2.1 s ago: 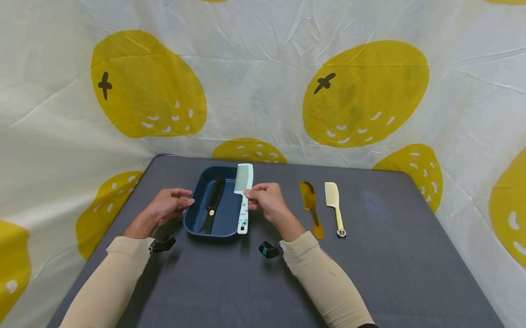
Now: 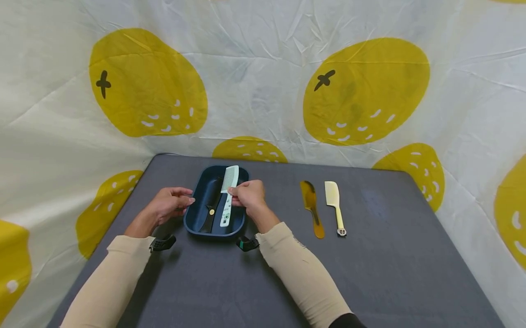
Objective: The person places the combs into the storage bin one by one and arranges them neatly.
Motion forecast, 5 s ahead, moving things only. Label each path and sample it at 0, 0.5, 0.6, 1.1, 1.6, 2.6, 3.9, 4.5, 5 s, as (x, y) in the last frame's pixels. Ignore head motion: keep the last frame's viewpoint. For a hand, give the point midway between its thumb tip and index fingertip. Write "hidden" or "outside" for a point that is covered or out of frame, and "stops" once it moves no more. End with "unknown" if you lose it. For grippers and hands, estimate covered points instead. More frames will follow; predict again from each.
right hand: (234, 190) (233, 192) (233, 192) (233, 194) (234, 195) (247, 184) (309, 184) (319, 193) (320, 200)

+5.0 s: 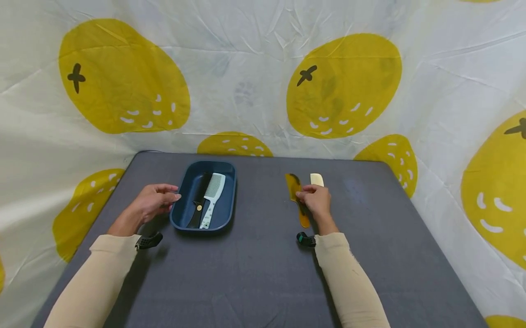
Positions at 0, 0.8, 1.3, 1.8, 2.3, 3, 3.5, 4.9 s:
translucent amber comb: (299, 200) (298, 199) (297, 197) (294, 195) (287, 193) (274, 192) (268, 190) (252, 191)
right hand: (305, 192) (302, 196) (303, 198) (299, 195) (291, 192) (278, 191) (272, 190) (256, 191)

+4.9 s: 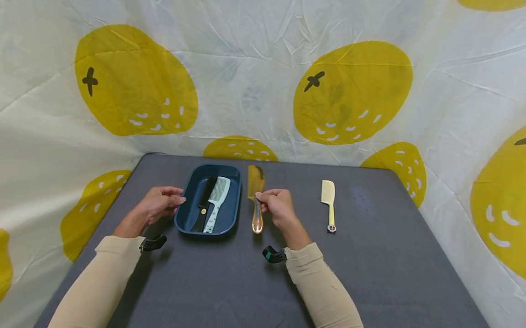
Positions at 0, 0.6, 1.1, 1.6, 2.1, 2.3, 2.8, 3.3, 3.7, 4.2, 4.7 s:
translucent amber comb: (257, 199) (244, 198) (235, 197) (227, 195) (218, 196) (214, 196) (209, 196) (205, 197) (201, 198) stops
right hand: (260, 197) (247, 196) (239, 195) (231, 193) (222, 193) (217, 193) (212, 194) (208, 196) (206, 197) stops

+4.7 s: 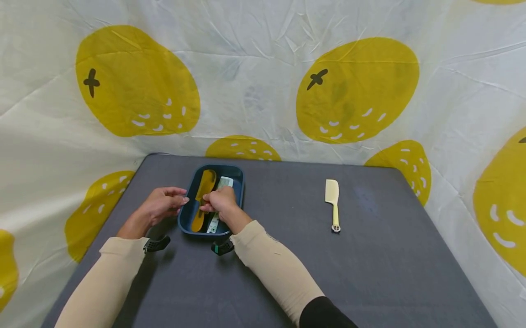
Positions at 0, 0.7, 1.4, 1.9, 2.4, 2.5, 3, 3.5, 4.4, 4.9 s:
right hand: (207, 199) (209, 199) (210, 203) (210, 198) (219, 183) (224, 182) (233, 179) (244, 177) (259, 180) (267, 181)

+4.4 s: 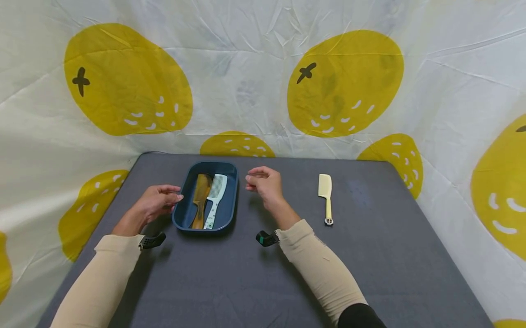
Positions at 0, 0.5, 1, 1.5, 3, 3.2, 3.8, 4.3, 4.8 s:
right hand: (252, 176) (260, 176) (272, 175) (283, 175) (315, 171) (319, 171) (335, 175) (340, 182) (338, 187)

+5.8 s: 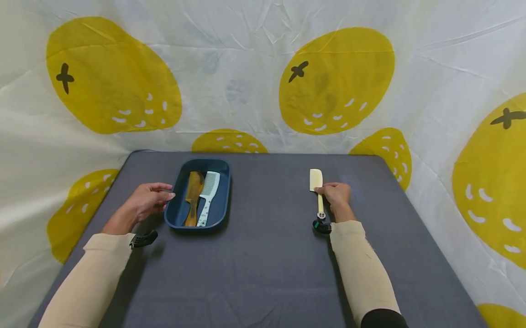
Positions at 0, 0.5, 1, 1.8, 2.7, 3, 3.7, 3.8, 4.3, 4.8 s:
cream yellow comb: (319, 193) (320, 192) (321, 191) (316, 189) (307, 188) (305, 187) (302, 190) (301, 190) (296, 189) (292, 189)
right hand: (325, 189) (326, 190) (326, 187) (321, 185) (312, 184) (311, 184) (306, 184) (306, 184) (301, 184) (297, 183)

